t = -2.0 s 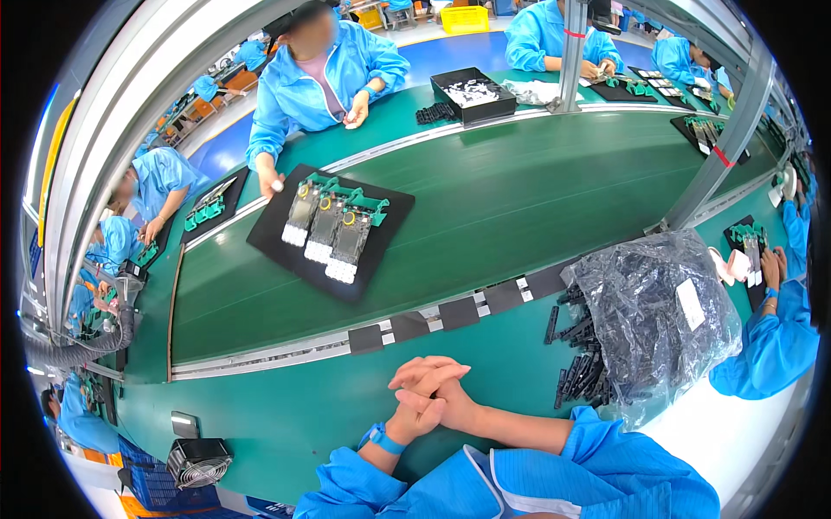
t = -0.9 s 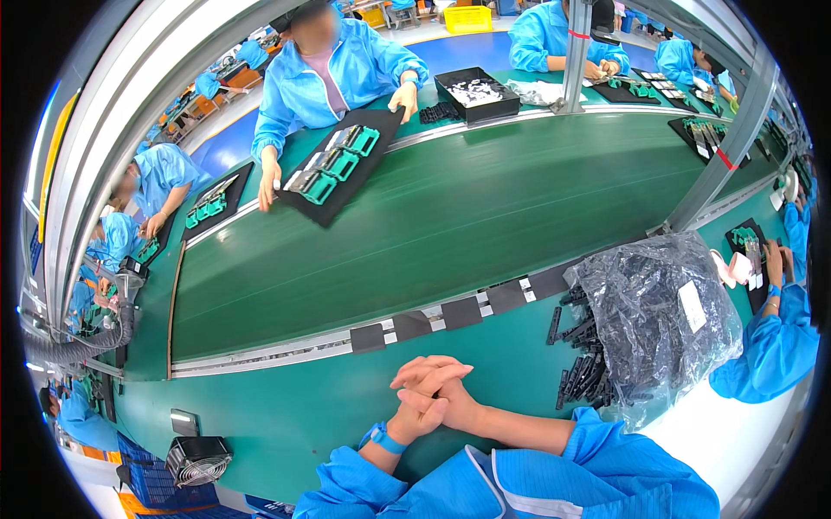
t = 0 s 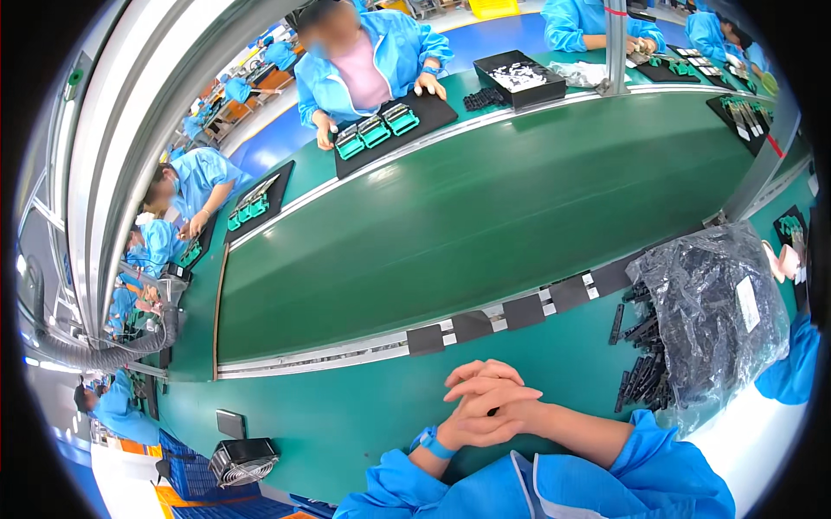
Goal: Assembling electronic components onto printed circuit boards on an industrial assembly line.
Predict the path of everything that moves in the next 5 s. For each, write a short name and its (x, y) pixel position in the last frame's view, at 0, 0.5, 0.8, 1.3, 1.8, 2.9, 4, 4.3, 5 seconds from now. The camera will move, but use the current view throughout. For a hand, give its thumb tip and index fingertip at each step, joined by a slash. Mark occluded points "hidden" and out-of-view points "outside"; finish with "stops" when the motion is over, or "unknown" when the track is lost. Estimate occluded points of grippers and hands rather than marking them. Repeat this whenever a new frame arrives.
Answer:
left hand: (515, 421)/(524, 397) (517, 430)/(528, 413) (523, 424)/(529, 413) (519, 420)/(526, 408) (524, 420)/(537, 400) (522, 412)/(522, 359) unknown
right hand: (464, 427)/(451, 410) (473, 439)/(468, 418) (480, 434)/(448, 402) (476, 438)/(476, 423) (475, 430)/(461, 412) (468, 403)/(462, 347) (469, 370)/(467, 333) (471, 372)/(467, 339) (469, 373)/(462, 346)

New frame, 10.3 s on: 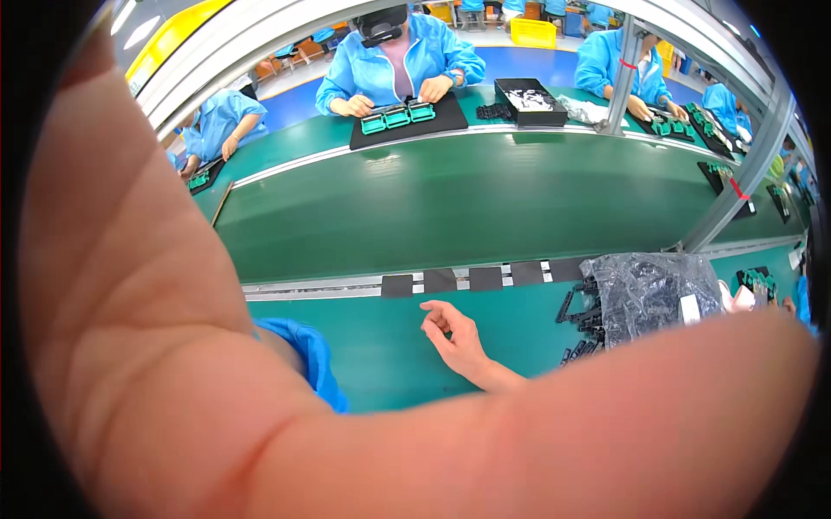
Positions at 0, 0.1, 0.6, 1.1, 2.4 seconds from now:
right hand: (426, 325)/(424, 307) (427, 326)/(425, 308) (427, 322)/(425, 305) (439, 319)/(435, 305) (442, 316)/(437, 302)

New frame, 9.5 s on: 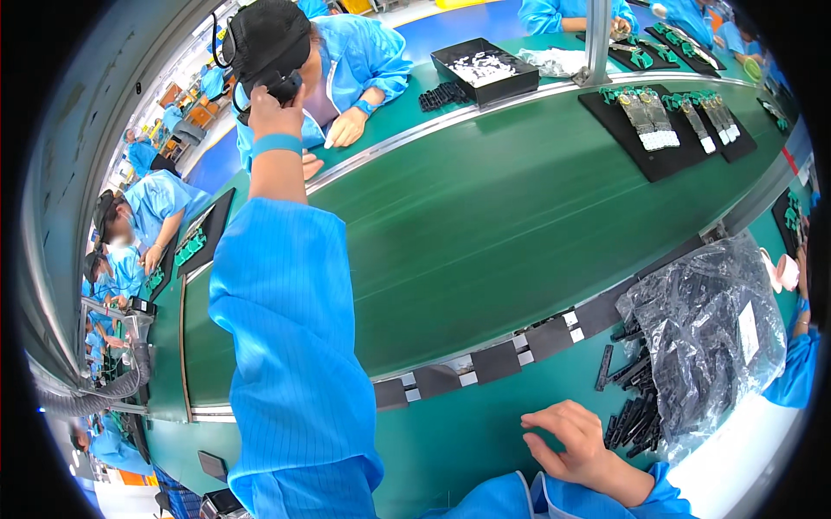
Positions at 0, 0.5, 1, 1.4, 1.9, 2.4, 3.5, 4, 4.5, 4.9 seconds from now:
black foam tray with circuit boards: (654, 130) (654, 130) (654, 130) (654, 130) (654, 130) (654, 130) (536, 225) (382, 433) (422, 468) (435, 442)
circuit board with green frame and white keypad: (693, 122) (693, 122) (693, 122) (693, 122) (693, 122) (693, 122) (613, 205) (450, 388) (477, 446) (493, 430)
circuit board with green frame and white keypad: (658, 118) (658, 118) (658, 118) (658, 118) (658, 118) (658, 118) (529, 229) (356, 449) (387, 486) (395, 475)
left hand: (284, 80)/(269, 76) (226, 76)/(260, 69) (244, 298)/(269, 264) (425, 422)/(375, 388) (442, 426)/(412, 398) (444, 434)/(424, 405) (431, 426)/(400, 399) (331, 440)/(304, 409) (330, 467)/(316, 429) (329, 455)/(300, 430)
right hand: (527, 438)/(529, 421) (526, 437)/(526, 420) (519, 425)/(518, 410) (515, 399)/(516, 386) (537, 390)/(548, 356) (575, 225)/(611, 188) (528, 294)/(533, 294) (417, 492)/(417, 461) (485, 426)/(496, 425) (534, 407)/(546, 386)

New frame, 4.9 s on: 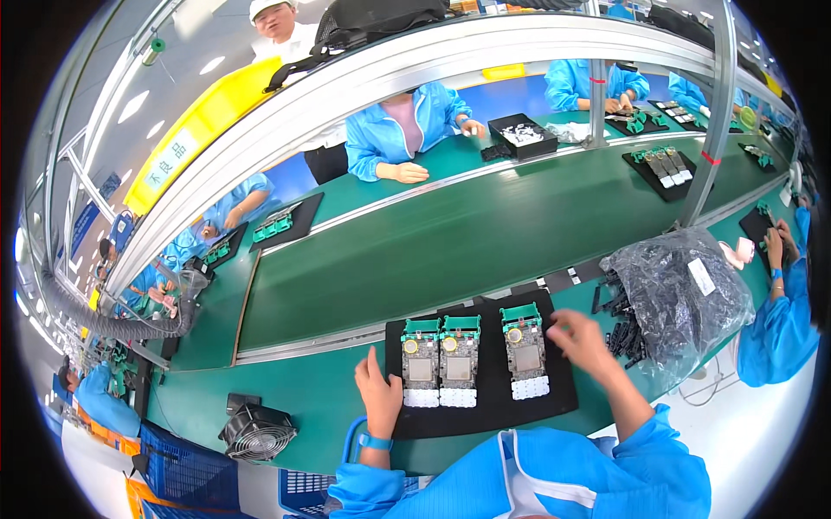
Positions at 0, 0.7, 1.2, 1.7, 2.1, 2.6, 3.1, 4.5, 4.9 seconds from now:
circuit board with green frame and white keypad: (458, 362) (458, 362) (458, 362) (458, 362) (458, 362) (458, 362) (458, 362) (480, 357) (483, 363)
small black plastic strip: hidden hidden (576, 318) (516, 312) (515, 323) (514, 326) (513, 325) (513, 325) hidden
small black plastic strip: hidden hidden hidden hidden hidden hidden hidden (511, 283) (475, 330)
left hand: (391, 378)/(375, 349) (526, 351)/(491, 317) (518, 351)/(496, 325) (517, 343)/(498, 318) (519, 345)/(498, 319) (519, 346)/(496, 319) (508, 371)/(487, 336) (480, 340)/(456, 315) (484, 342)/(465, 321)
right hand: (553, 329)/(560, 317) (584, 315)/(584, 313) (578, 329)/(579, 326) (523, 310)/(525, 306) (521, 318)/(522, 315) (517, 331)/(518, 325) (593, 316)/(592, 304) (529, 286)/(527, 281) (477, 322)/(476, 319)

